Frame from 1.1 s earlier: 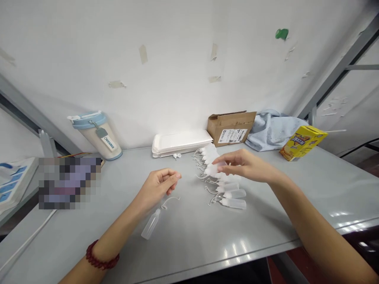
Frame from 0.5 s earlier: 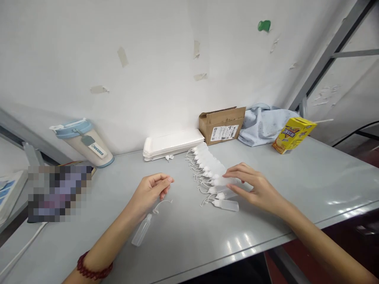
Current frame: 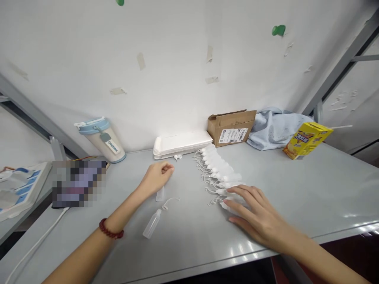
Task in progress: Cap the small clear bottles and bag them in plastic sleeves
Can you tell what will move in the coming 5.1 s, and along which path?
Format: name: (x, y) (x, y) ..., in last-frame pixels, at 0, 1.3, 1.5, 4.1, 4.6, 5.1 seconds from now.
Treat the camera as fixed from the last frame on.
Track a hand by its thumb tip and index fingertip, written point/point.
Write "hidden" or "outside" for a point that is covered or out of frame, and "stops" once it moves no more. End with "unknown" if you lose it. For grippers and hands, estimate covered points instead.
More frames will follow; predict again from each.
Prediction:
small clear dropper bottle: (152, 224) (152, 224) (156, 222) hidden (184, 186) (190, 179)
small white bottle cap: (176, 157) (140, 205) hidden (167, 206) (169, 191) (177, 182)
left hand: (175, 169)/(174, 171) (156, 204)/(154, 209) (162, 223)/(151, 228) (175, 199)/(181, 201) (175, 196)/(177, 189) (180, 184)/(180, 180)
right hand: (236, 216)/(227, 206) (171, 207)/(170, 203) (170, 209)/(168, 206) unknown

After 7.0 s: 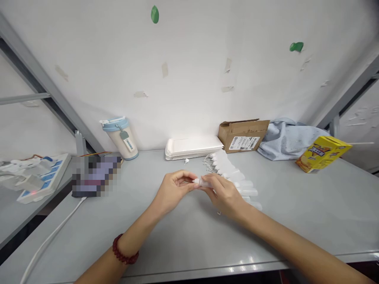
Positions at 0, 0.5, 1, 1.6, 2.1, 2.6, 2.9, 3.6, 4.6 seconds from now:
small clear dropper bottle: (205, 183) (205, 185) (205, 184) (203, 182) (205, 183) (206, 183) (220, 168) (242, 174) (236, 178)
small white bottle cap: (197, 181) (198, 182) (198, 182) (196, 182) (198, 183) (199, 184) (212, 167) (229, 174) hidden
small white bottle cap: (187, 161) (187, 161) (187, 161) (187, 161) (187, 161) (187, 161) (187, 161) (192, 164) (171, 164)
left hand: (200, 184)/(197, 181) (199, 182)/(197, 182) (201, 184)/(203, 188) (199, 177)/(197, 193) (201, 181)/(200, 194) (201, 186)/(200, 196) (187, 168)/(188, 164) (191, 166)/(190, 167) (173, 166)/(171, 166)
right hand: (203, 186)/(202, 182) (201, 187)/(201, 183) (205, 186)/(203, 184) (204, 186)/(200, 180) (208, 184)/(200, 179) (206, 181)/(202, 188) (220, 166)/(215, 169) (241, 168)/(236, 167) (237, 178)/(238, 174)

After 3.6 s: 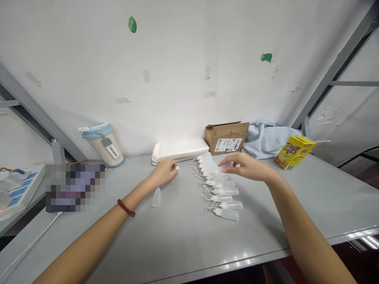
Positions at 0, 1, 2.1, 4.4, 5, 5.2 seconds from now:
small clear dropper bottle: (156, 198) (156, 198) (176, 187) (180, 180) (183, 181) (183, 183)
small white bottle cap: (177, 168) (149, 171) (146, 175) (157, 182) (164, 185) (165, 186)
left hand: (178, 170)/(177, 171) (157, 171)/(156, 171) (162, 172)/(160, 176) (175, 181)/(173, 183) (179, 185)/(178, 186) (180, 186)/(179, 184)
right hand: (223, 169)/(219, 169) (219, 179)/(221, 175) (172, 190)/(177, 191) (193, 201)/(201, 183) (188, 182)/(183, 183) (189, 178)/(186, 186)

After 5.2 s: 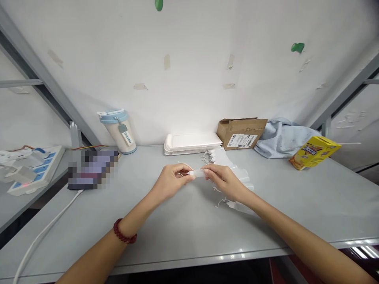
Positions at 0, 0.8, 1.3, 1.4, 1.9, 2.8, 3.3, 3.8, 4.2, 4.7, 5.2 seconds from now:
small clear dropper bottle: (200, 174) (201, 171) (203, 172) (203, 175) (208, 183) (206, 175) (202, 177) (204, 173) (205, 167) stops
small white bottle cap: (191, 174) (194, 170) (195, 173) (196, 177) (202, 182) (199, 175) (195, 177) (198, 173) (199, 167) stops
left hand: (196, 176)/(195, 175) (197, 171)/(196, 181) (198, 172)/(198, 184) (198, 171)/(197, 187) (206, 184)/(199, 194) (201, 173)/(198, 185) (197, 172)/(194, 187) (196, 169)/(194, 180) (189, 164)/(188, 172) (192, 169)/(191, 173) (190, 166)/(190, 170)
right hand: (206, 170)/(201, 178) (207, 166)/(203, 175) (208, 163)/(210, 178) (207, 165)/(205, 176) (205, 168)/(209, 184) (203, 175)/(201, 179) (202, 180)/(199, 176) (202, 174)/(201, 177) (208, 170)/(202, 166) (210, 167)/(204, 161) (209, 170)/(201, 163)

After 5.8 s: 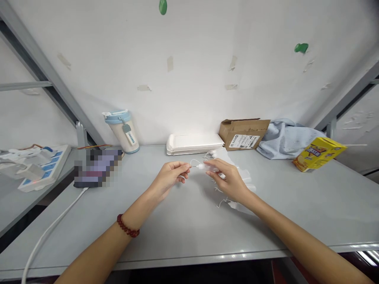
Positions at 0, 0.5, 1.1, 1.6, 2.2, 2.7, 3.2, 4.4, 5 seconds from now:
small clear dropper bottle: (207, 167) (207, 167) (206, 171) (206, 172) (204, 171) (178, 160) (178, 158) stops
small white bottle cap: (201, 166) (201, 167) (201, 170) (201, 171) (199, 171) (174, 160) (173, 158) stops
left hand: (191, 165)/(192, 170) (193, 166)/(193, 171) (194, 169)/(193, 175) (196, 170)/(196, 176) (194, 170)/(193, 175) (169, 158)/(168, 163) (169, 160)/(167, 165) (170, 159)/(170, 162) (176, 160)/(176, 164)
right hand: (208, 171)/(202, 164) (208, 171)/(202, 165) (209, 173)/(201, 168) (209, 174)/(201, 170) (208, 174)/(200, 168) (218, 162)/(212, 163) (225, 161)/(220, 165) (245, 176)/(233, 173) (243, 176)/(232, 172)

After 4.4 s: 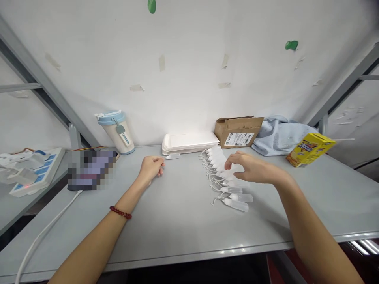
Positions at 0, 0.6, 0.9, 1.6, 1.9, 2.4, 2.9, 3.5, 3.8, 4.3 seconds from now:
small clear dropper bottle: (231, 174) (232, 170) (220, 163) (207, 168) (207, 168) (206, 168) (206, 168) (204, 170) stops
small white bottle cap: hidden hidden (212, 163) (201, 168) (201, 168) (201, 168) (201, 168) (199, 170) stops
left hand: (166, 159)/(165, 162) (171, 160)/(171, 164) (193, 174)/(194, 172) (194, 169)/(193, 176) (193, 170)/(192, 177) (194, 170)/(191, 177) (194, 169)/(191, 178) (195, 171)/(192, 179) (194, 172)/(193, 180) (188, 165)/(190, 171)
right hand: (239, 173)/(228, 171) (237, 173)/(227, 169) (221, 166)/(216, 162) (209, 168)/(204, 166) (209, 168)/(203, 166) (208, 168)/(203, 166) (208, 168)/(203, 166) (207, 170)/(201, 169) stops

